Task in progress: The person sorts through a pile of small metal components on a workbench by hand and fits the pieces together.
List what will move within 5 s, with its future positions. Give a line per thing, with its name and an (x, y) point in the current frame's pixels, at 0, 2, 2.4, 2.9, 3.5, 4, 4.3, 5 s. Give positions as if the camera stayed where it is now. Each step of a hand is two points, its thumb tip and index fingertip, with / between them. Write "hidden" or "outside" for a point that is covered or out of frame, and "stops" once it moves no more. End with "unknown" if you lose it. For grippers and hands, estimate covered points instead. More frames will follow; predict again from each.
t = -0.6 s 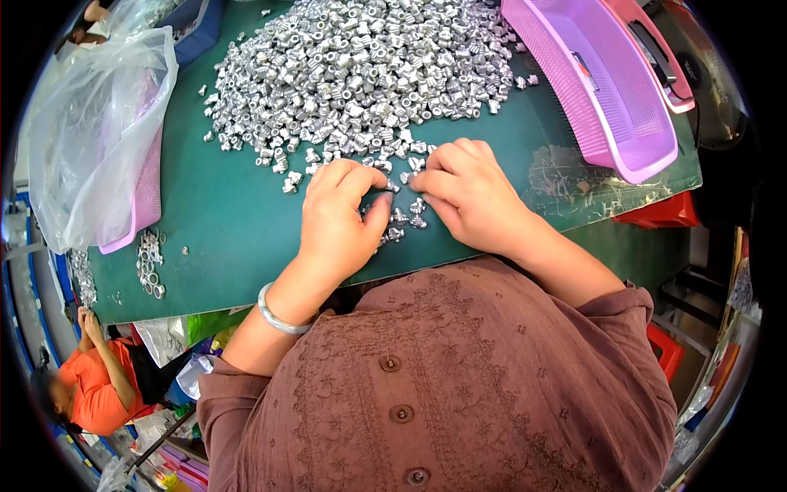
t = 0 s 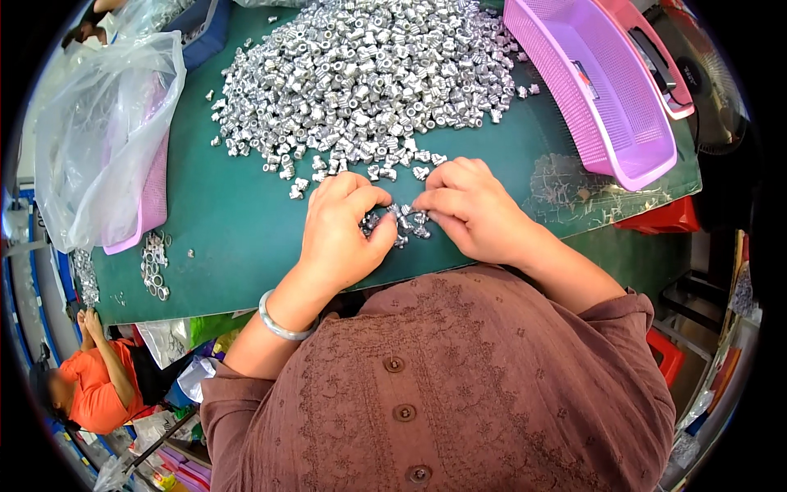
small silver metal fitting: hidden hidden hidden hidden (392, 165) (388, 182) (384, 189) hidden
small silver metal fitting: hidden hidden hidden hidden hidden (402, 155) (410, 178) hidden
left hand: (381, 214)/(381, 197) (376, 204)/(376, 196) (356, 210)/(360, 180) (379, 219)/(377, 200) (388, 174)/(378, 170) (377, 182)/(375, 178) (372, 187)/(372, 181) (364, 180)/(363, 176)
right hand: (436, 208)/(420, 197) (433, 201)/(433, 187) (405, 254)/(392, 195) (427, 195)/(421, 167) (422, 179)/(418, 173) (411, 164)/(407, 156) (422, 179)/(420, 175) (421, 240)/(410, 187)

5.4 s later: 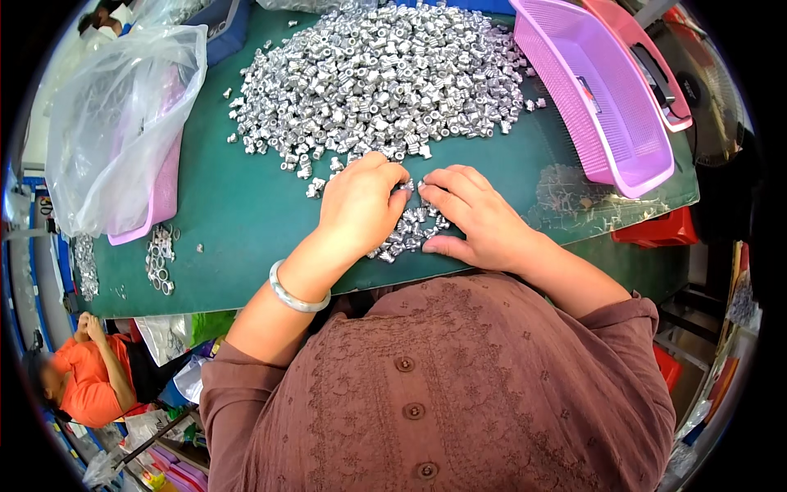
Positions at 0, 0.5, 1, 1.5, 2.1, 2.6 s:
small bunch of silver metal fittings: (409, 231) (409, 231) (370, 239) (358, 236) (345, 233) (373, 230)
small silver metal fitting: (407, 186) (385, 188) (339, 205) (320, 196) (312, 209) hidden
left hand: (401, 193)/(401, 177) (377, 197)/(372, 189) (337, 213)/(330, 206) (334, 204)/(322, 186) (322, 212)/(309, 199) (373, 239)/(360, 206)
right hand: (430, 246)/(425, 190) (420, 264)/(407, 196) (387, 262)/(363, 213) (377, 266)/(346, 219) (370, 242)/(360, 222) (391, 247)/(380, 217)

